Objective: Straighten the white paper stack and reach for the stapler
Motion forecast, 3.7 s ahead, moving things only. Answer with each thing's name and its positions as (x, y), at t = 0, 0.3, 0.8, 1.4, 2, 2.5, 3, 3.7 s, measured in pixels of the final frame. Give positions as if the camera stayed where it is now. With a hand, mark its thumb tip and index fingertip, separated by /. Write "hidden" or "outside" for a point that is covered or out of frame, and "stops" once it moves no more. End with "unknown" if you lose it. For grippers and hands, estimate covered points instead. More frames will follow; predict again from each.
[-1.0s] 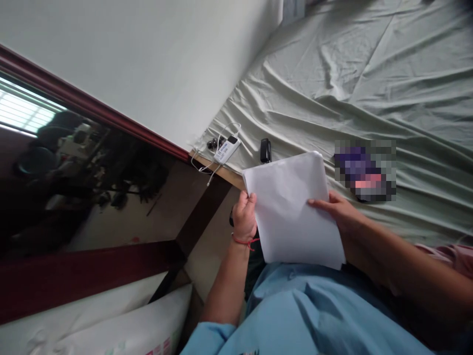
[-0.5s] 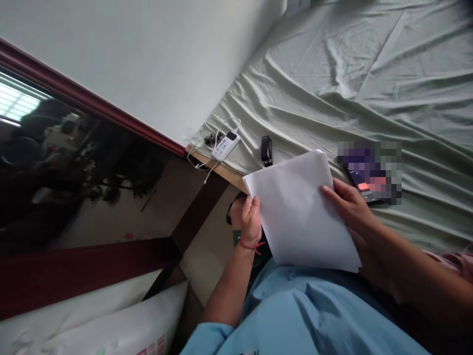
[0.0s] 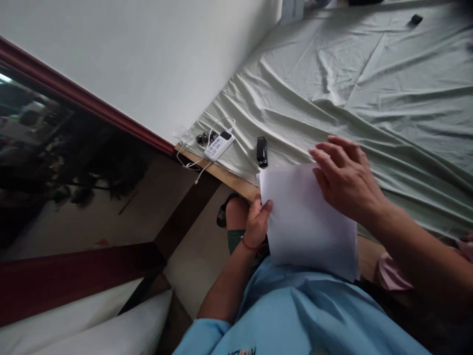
white paper stack: (310, 219) (309, 222) (305, 216) (301, 210) stops
left hand: (271, 201)/(272, 194) (271, 199)/(274, 193) (274, 193)/(276, 191) (275, 190)/(274, 185) (277, 191)/(274, 191) (280, 192)/(276, 192) (272, 186)/(275, 197) (271, 186)/(276, 194)
right hand: (321, 172)/(312, 152) (297, 174)/(294, 178) (282, 169)/(275, 173) (274, 168)/(268, 172) (271, 167)/(266, 171) (270, 172)/(263, 173) (266, 167)/(266, 168) (269, 168)/(267, 174)

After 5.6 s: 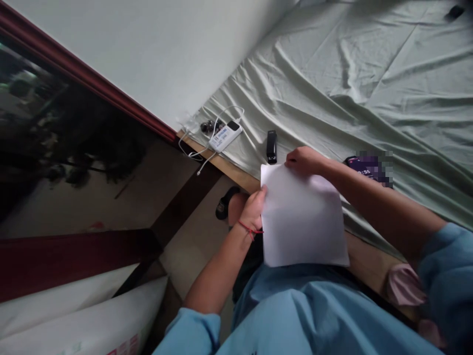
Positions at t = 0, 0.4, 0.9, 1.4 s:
white paper stack: (303, 214) (301, 202) stops
left hand: (269, 184)/(274, 191) (266, 177)/(272, 182) stops
right hand: (288, 163)/(289, 168) (290, 156)/(290, 161) (283, 153)/(269, 148) (284, 157)/(268, 149)

